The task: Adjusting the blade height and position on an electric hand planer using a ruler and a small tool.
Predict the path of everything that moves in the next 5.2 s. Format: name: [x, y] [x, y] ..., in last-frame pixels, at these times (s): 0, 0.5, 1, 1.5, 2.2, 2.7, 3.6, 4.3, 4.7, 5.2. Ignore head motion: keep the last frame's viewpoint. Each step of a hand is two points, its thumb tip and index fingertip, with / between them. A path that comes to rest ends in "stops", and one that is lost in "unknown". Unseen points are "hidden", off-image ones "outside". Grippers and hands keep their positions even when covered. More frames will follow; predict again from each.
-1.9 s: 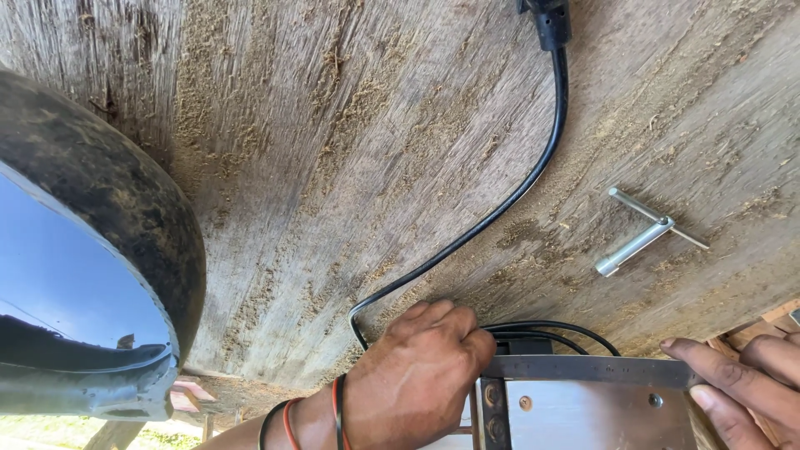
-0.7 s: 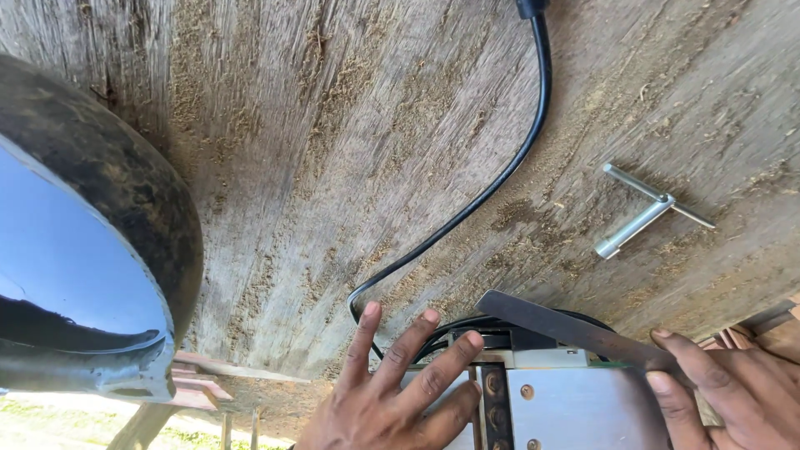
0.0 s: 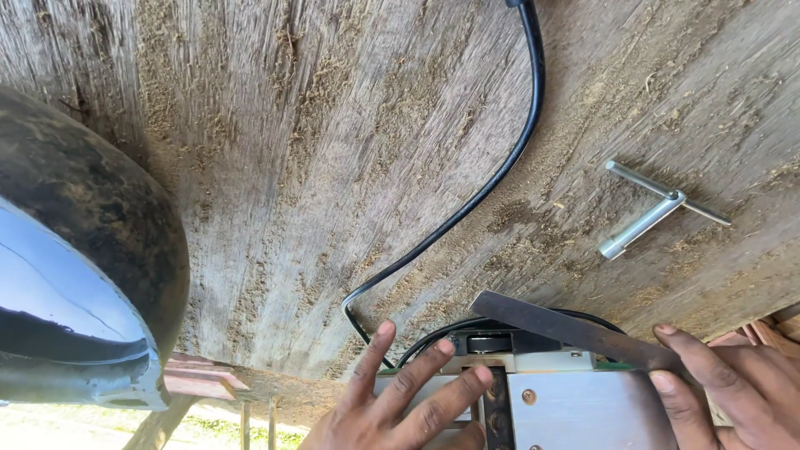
steel ruler: [588, 336] [586, 328] [589, 320] [589, 320] [590, 318] [590, 318] [594, 314] [535, 323] [489, 363] [477, 352]
planer's rusty cutter drum: [496, 414] [493, 416] [489, 421] [486, 427] [485, 426] [485, 426] [476, 423] stops
left hand: [466, 435]/[475, 419] [464, 434]/[482, 421] outside/[496, 425] [458, 430]/[495, 385] [450, 430]/[472, 389] [450, 427]/[484, 386] outside/[460, 434] outside outside outside
right hand: [661, 373]/[669, 326] [654, 368]/[663, 320] [655, 362]/[666, 318] [657, 361]/[667, 319] [655, 360]/[664, 317] [654, 361]/[664, 317] [655, 359]/[664, 312] [616, 387]/[609, 347] [568, 412]/[563, 375] [560, 394]/[550, 360]

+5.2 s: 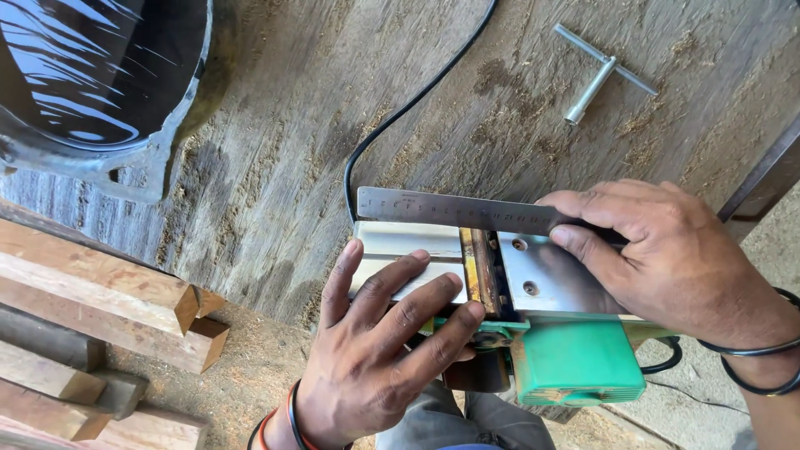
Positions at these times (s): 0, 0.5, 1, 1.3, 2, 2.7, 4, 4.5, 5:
left hand: [463, 357]/[480, 310] [471, 346]/[484, 304] [473, 342]/[488, 298] [469, 335]/[486, 297] [471, 338]/[484, 296] [471, 340]/[485, 298] [474, 334]/[487, 295] [465, 328]/[487, 294] [457, 329]/[484, 293]
right hand: [560, 235]/[548, 205] [564, 231]/[548, 203] [566, 219]/[544, 200] [565, 219]/[543, 200] [561, 217]/[539, 201] [565, 216]/[544, 200] [571, 214]/[548, 203] [566, 214]/[542, 202] [564, 211]/[544, 198]

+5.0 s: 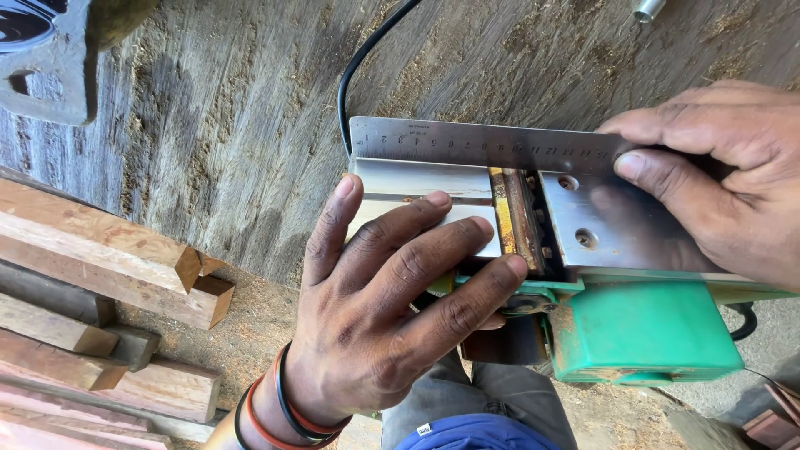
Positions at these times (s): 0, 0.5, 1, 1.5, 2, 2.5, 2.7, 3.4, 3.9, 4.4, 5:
left hand: [478, 304]/[519, 261] [476, 306]/[521, 261] [475, 304]/[519, 260] [476, 308]/[519, 263] [474, 323]/[515, 267] [472, 320]/[520, 267] [478, 320]/[519, 265] [490, 319]/[515, 270] [489, 314]/[521, 273] [492, 315]/[522, 269] [507, 344]/[502, 191]

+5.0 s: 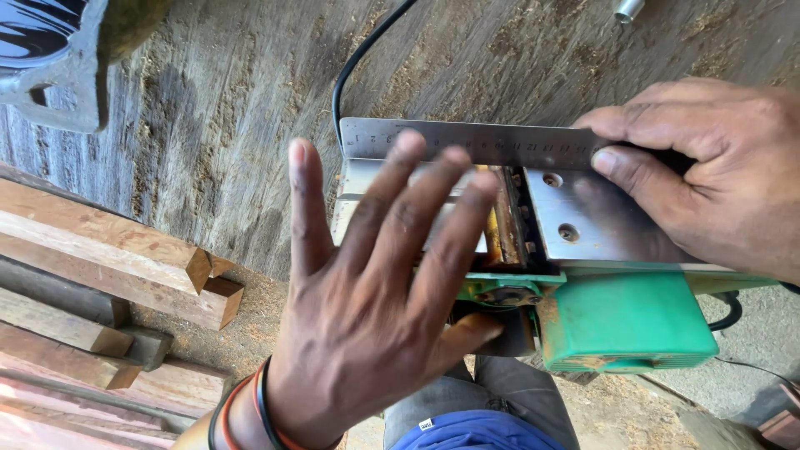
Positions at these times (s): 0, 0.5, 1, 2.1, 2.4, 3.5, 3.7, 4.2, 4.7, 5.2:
left hand: [499, 331]/[487, 183] [500, 289]/[482, 112] [493, 287]/[484, 118] [488, 289]/[480, 119] [484, 309]/[477, 120] [479, 296]/[468, 126] [480, 280]/[467, 125] [480, 308]/[472, 127] stops

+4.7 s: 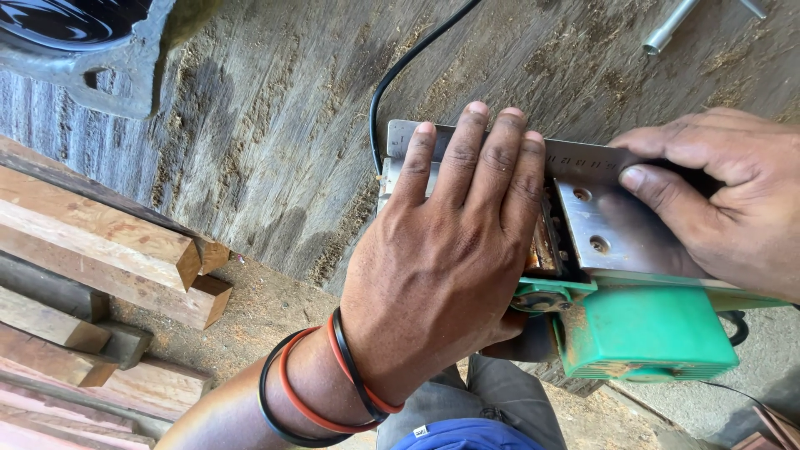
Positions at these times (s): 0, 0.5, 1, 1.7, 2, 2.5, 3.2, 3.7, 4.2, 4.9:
left hand: [516, 308]/[530, 130] [514, 308]/[532, 126] [510, 308]/[535, 130] [526, 277]/[525, 190] [528, 273]/[520, 194] [529, 253]/[517, 198] [530, 238]/[516, 198] [528, 236]/[518, 198] [533, 244]/[520, 198] [528, 267]/[525, 192]

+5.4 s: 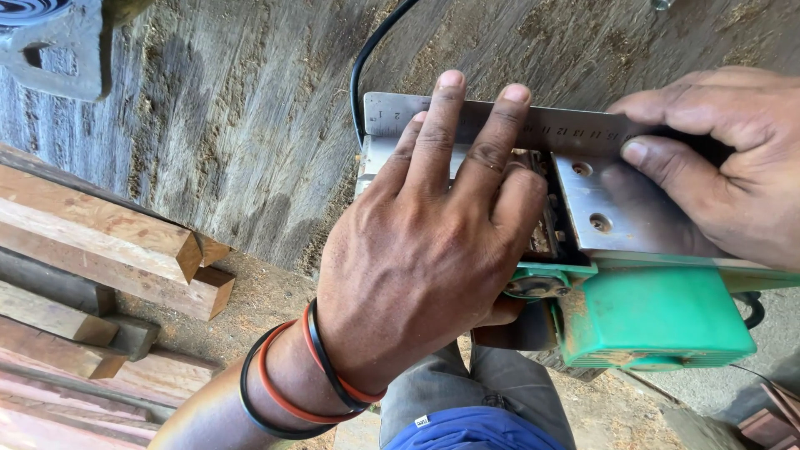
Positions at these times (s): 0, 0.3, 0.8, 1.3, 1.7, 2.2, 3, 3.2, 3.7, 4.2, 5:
steel ruler: [532, 129] [534, 129] [530, 132] [530, 131] [529, 132] [530, 133] [528, 132] [528, 131] [533, 128] [548, 125] [550, 129]
left hand: [515, 260]/[502, 183] [511, 276]/[506, 182] [515, 244]/[500, 174] [512, 239]/[499, 174] [515, 237]/[496, 174] [512, 233]/[496, 178] [514, 245]/[499, 174] [515, 267]/[503, 176] [504, 284]/[506, 177] [508, 287]/[518, 164] [511, 289]/[516, 168]
right hand: [634, 144]/[607, 120] [633, 144]/[609, 120] [627, 148]/[602, 125] [628, 145]/[607, 123] [628, 145]/[604, 125] [627, 146]/[606, 124] [625, 151]/[597, 127] [625, 149]/[600, 122] [631, 151]/[615, 112] [632, 145]/[627, 108] [633, 151]/[626, 109]

